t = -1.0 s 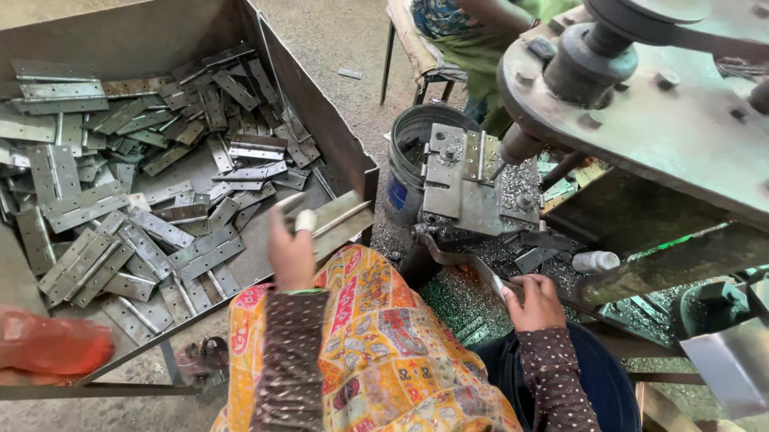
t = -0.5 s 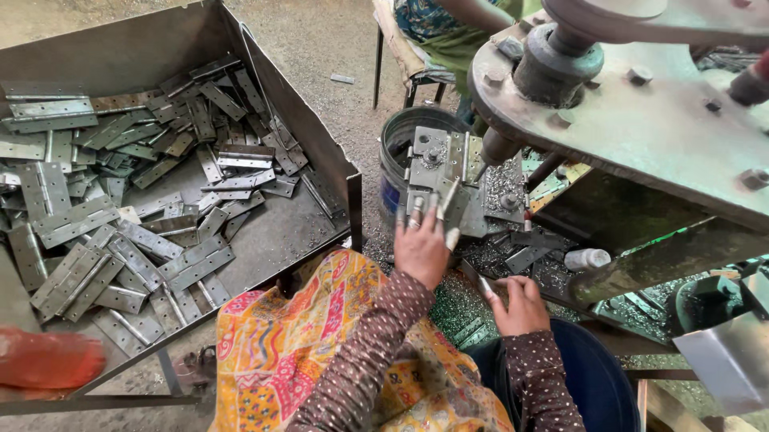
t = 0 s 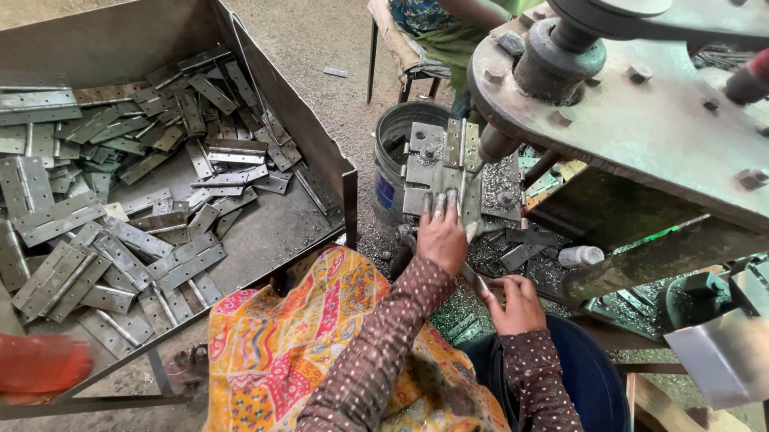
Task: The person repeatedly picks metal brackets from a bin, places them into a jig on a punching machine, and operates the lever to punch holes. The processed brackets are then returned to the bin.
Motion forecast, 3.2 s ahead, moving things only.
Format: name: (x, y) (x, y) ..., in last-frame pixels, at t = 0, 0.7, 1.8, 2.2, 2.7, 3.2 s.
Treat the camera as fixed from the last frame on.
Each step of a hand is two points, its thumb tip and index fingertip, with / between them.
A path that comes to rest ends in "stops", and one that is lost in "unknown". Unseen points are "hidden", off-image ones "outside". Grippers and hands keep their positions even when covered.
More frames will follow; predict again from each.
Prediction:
steel hinge bracket: (459, 197) (457, 197) (457, 188) (459, 175) (462, 157) (458, 186)
metal machine lever: (477, 282) (477, 289) (475, 303) (466, 312) (473, 296) (482, 282)
left hand: (463, 228)/(452, 214) (453, 227)/(450, 214) (455, 222)/(451, 215) (457, 212)/(454, 200) (462, 191)/(456, 191) (457, 235)/(452, 232)
right hand: (487, 293)/(498, 283) (483, 302)/(498, 290) (469, 321)/(490, 314) (463, 334)/(480, 327) (473, 322)/(491, 314) (493, 281)/(510, 269)

